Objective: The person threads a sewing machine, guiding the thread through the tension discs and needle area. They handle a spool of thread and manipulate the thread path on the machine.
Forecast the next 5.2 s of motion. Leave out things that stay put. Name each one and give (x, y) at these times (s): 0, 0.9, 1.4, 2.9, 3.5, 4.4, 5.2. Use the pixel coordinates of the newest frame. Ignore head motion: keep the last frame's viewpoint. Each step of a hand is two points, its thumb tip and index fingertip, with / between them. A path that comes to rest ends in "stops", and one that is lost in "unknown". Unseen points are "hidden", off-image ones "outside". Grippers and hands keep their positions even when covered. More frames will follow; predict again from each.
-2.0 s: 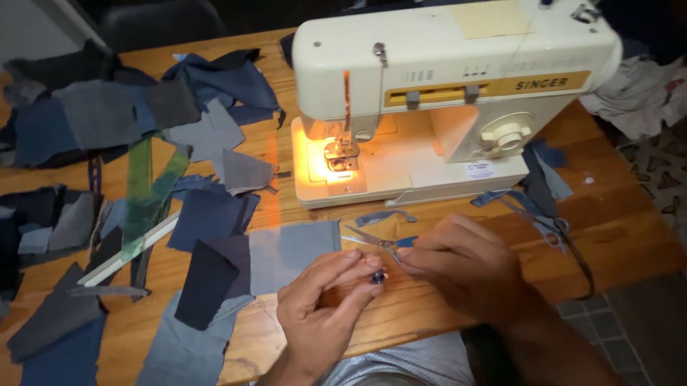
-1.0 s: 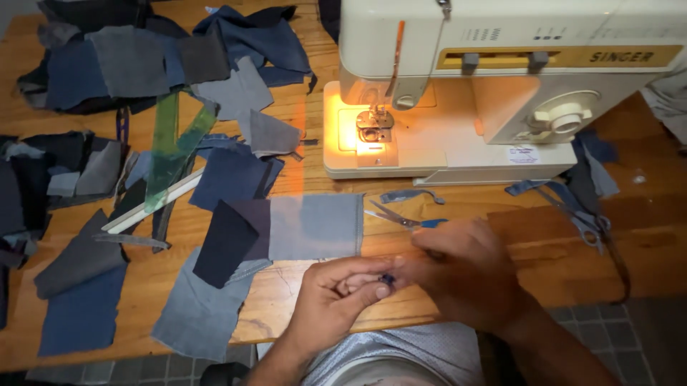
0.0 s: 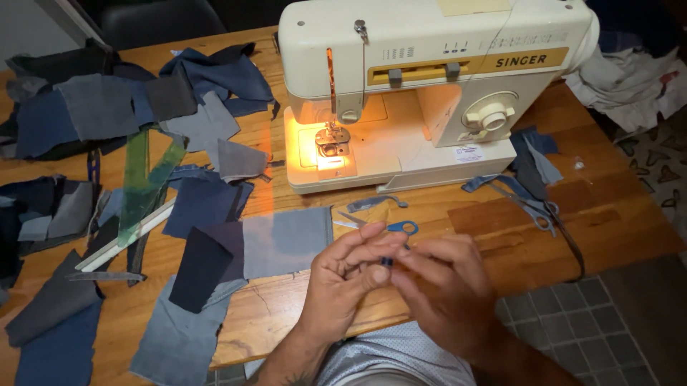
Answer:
small bobbin with dark blue thread: (386, 262) (582, 62) outside outside outside outside outside
left hand: (386, 274)/(381, 226) (408, 113)/(402, 13) (408, 90)/(366, 3) (378, 102)/(324, 31) (372, 103)/(317, 36) (355, 88)/outside (372, 104)/(294, 14)
right hand: (395, 270)/(405, 254) (576, 72)/(583, 48) outside outside (572, 6)/outside (501, 128)/(540, 102) outside

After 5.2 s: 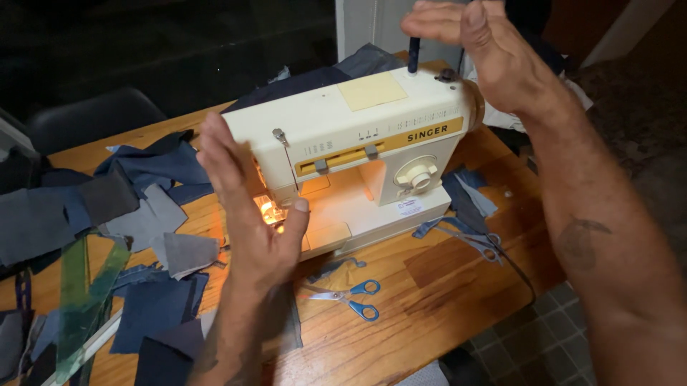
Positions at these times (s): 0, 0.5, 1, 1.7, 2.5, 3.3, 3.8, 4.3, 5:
small bobbin with dark blue thread: (448, 74) (448, 74) (448, 74) (448, 74) (448, 74) hidden hidden (467, 14) (461, 198)
left hand: (299, 195)/(205, 140) (291, 174)/(228, 118) (389, 51)/(394, 4) (412, 45)/(423, 26) (405, 46)/(422, 26) (405, 49)/(422, 26) (403, 51)/(423, 25) (407, 50)/(424, 14) (440, 178)/(436, 175)
right hand: (476, 17)/(410, 29) (450, 34)/(432, 29) (435, 56)/(424, 59) (447, 25)/(442, 29) (429, 62)/(427, 32) (434, 75)/(439, 68) (434, 73)/(441, 65) (459, 28)/(460, 18) (453, 206)/(483, 164)

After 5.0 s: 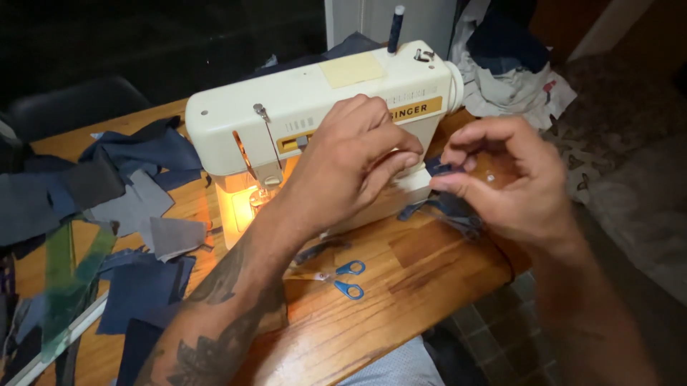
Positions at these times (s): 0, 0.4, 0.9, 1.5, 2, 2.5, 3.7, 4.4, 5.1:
small bobbin with dark blue thread: (438, 174) (437, 182) (437, 198) (383, 261) (317, 316) (293, 320) (276, 317) (290, 340) (246, 338)
left hand: (417, 153)/(414, 151) (402, 175)/(409, 175) (389, 175)/(395, 173) (362, 234)/(349, 209) (320, 321)/(313, 309) (304, 325)/(284, 317) (282, 323)/(277, 306) (311, 340)/(301, 333) (267, 344)/(250, 331)
right hand: (432, 183)/(459, 141) (424, 182)/(434, 175) (436, 208)/(436, 195) (383, 266)/(383, 258) (333, 320)/(324, 308) (331, 313)/(335, 309) (361, 292)/(361, 287) (372, 263)/(374, 262) (428, 218)/(420, 218)

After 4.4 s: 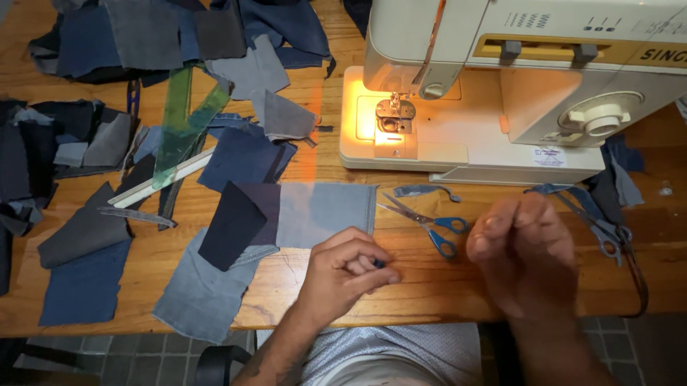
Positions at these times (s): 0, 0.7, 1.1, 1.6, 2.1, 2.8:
small bobbin with dark blue thread: (379, 264) (339, 242) (344, 245) (345, 249) (334, 250) hidden
left hand: (397, 273)/(388, 262) (352, 256)/(341, 238) (353, 258)/(341, 239) (353, 252)/(343, 246) (342, 254)/(330, 247) (407, 310)/(410, 276)
right hand: (522, 227)/(522, 226) (615, 202)/(600, 198) (653, 190)/(649, 186) (670, 204)/(673, 180) (657, 203)/(661, 202) (466, 276)/(498, 253)

